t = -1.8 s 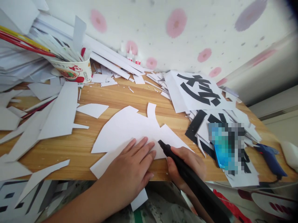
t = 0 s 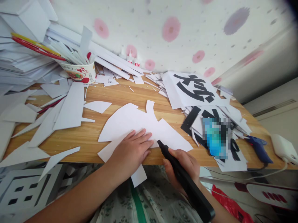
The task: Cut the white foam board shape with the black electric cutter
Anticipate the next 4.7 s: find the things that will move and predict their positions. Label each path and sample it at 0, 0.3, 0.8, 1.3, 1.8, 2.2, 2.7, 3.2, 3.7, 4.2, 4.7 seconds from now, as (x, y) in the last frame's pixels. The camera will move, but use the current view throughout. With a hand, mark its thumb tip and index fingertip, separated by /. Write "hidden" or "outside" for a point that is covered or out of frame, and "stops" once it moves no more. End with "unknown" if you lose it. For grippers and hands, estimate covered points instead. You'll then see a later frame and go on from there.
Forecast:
black handheld cutter: (185, 180) (185, 181) (190, 183) (190, 146) (188, 145) (187, 144) (190, 155) (198, 171) (198, 158) (183, 161) (180, 160)
right hand: (168, 161)/(168, 153) (169, 161)/(168, 154) (172, 166)/(171, 159) (173, 141)/(170, 134) (171, 140)/(168, 134) (169, 140)/(165, 135) (170, 146)/(168, 140) (176, 158)/(173, 152) (176, 147)/(177, 141) (166, 145)/(166, 139) (162, 144)/(162, 140)

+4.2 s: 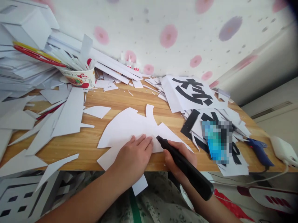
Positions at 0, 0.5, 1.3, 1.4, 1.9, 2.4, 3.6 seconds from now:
black handheld cutter: (185, 167) (181, 166) (191, 192) (193, 197) (194, 159) (182, 162) (219, 208)
white foam board shape: (135, 136) (135, 137) (136, 137) (136, 137) (138, 142) (152, 125) (148, 139)
left hand: (147, 150)/(153, 144) (150, 152)/(154, 144) (149, 150)/(153, 145) (150, 150)/(154, 144) (137, 211)/outside (132, 184)/(130, 180) (164, 172)/(162, 159)
right hand: (167, 150)/(167, 144) (163, 150)/(162, 146) (169, 169)/(169, 161) (172, 174)/(171, 167) (183, 147)/(184, 132) (177, 152)/(174, 140) (189, 190)/(202, 162)

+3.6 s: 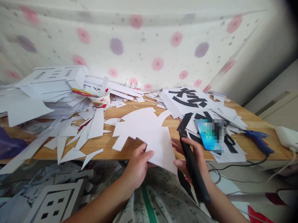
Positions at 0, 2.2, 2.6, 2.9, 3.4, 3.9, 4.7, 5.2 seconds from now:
black handheld cutter: (192, 166) (191, 155) (189, 155) (186, 153) (188, 145) (187, 148) (186, 154) (204, 137)
white foam board shape: (145, 130) (126, 125) (124, 126) (122, 127) (130, 116) (130, 120) (133, 117) (129, 119)
left hand: (156, 148)/(157, 144) (144, 144)/(141, 137) (140, 145)/(137, 143) (139, 145)/(133, 138) (141, 135)/(141, 132) (132, 138)/(135, 137) (132, 135)/(133, 131) (119, 136)/(120, 133)
right hand: (173, 159)/(181, 140) (167, 148)/(167, 133) (164, 149)/(165, 134) (162, 147)/(163, 134) (165, 139)/(167, 128) (165, 141)/(166, 132) (167, 144)/(167, 136) (188, 127)/(191, 120)

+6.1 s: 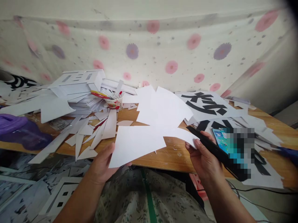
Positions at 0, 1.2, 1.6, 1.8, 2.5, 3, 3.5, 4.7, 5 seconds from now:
black handheld cutter: (217, 152) (183, 152) (181, 158) (188, 167) (192, 151) (170, 151) (169, 152) (168, 160) (171, 163)
white foam board shape: (154, 120) (141, 116) (138, 118) (147, 122) (152, 129) stops
left hand: (118, 144)/(129, 142) (136, 150)/(135, 141) (139, 150)/(139, 143) (149, 152)/(149, 146) (144, 169)/(151, 160) (144, 166)/(151, 156) (144, 164)/(149, 156) (147, 163)/(146, 154) (147, 163)/(146, 154)
right hand: (194, 139)/(202, 133) (187, 148)/(178, 137) (177, 154)/(174, 144) (176, 156)/(178, 143) (173, 145)/(170, 138) (152, 149)/(151, 144) (151, 150)/(149, 146) (153, 155)/(149, 150) (155, 158)/(151, 152)

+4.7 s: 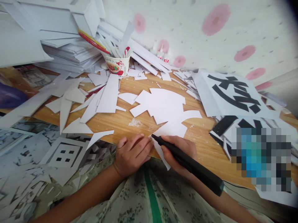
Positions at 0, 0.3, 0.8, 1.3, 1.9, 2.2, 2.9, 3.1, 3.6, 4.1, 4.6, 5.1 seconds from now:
black handheld cutter: (188, 162) (192, 168) (198, 178) (209, 194) outside (270, 213) (195, 137) (191, 142) (191, 140) (199, 163) (192, 149) (190, 155)
white foam board shape: (165, 112) (166, 113) (167, 114) (169, 115) (172, 115) (172, 114) (172, 122) (170, 123) (169, 120) (169, 122) (169, 116) (168, 115)
left hand: (154, 155)/(153, 142) (154, 155)/(152, 142) (153, 153)/(153, 142) (153, 152)/(153, 143) (151, 149)/(154, 143) (150, 160)/(151, 152) (175, 190)/(170, 192) (167, 177)/(163, 173) (166, 173)/(162, 169) (150, 164)/(155, 159) (150, 155)/(152, 143) (149, 155)/(154, 145)
right hand: (164, 149)/(161, 142) (166, 152)/(164, 145) (171, 159)/(167, 151) (178, 168)/(175, 160) (197, 187)/(194, 180) (219, 180)/(217, 170) (175, 133)/(172, 128) (171, 138)/(169, 133) (172, 136)/(168, 131) (172, 150)/(173, 146) (166, 139)/(167, 136) (164, 144)/(164, 140)

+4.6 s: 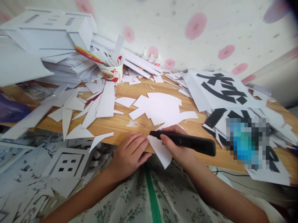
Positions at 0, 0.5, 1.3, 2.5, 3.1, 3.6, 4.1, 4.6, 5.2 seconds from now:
black handheld cutter: (184, 141) (182, 146) (187, 165) (218, 201) (223, 210) (236, 168) (230, 156) (221, 143) (230, 133)
white foam board shape: (162, 114) (162, 114) (163, 115) (165, 116) (165, 117) (164, 115) (164, 115) (164, 114) (161, 105)
narrow white foam offcut strip: hidden hidden hidden (164, 158) (164, 158) (167, 166) hidden hidden hidden
left hand: (149, 151)/(149, 140) (148, 151)/(152, 141) (154, 151)/(152, 142) (155, 151)/(153, 141) (154, 150)/(154, 142) (156, 154)/(158, 153) (104, 116)/(98, 100) (134, 123)/(136, 117) (138, 125)/(137, 121)
right hand: (161, 135)/(162, 132) (160, 139)/(159, 136) (163, 152)/(161, 149) (184, 176)/(179, 173) (190, 183)/(185, 178) (205, 154)/(204, 151) (204, 142)/(204, 139) (209, 137)/(202, 136) (227, 128)/(218, 127)

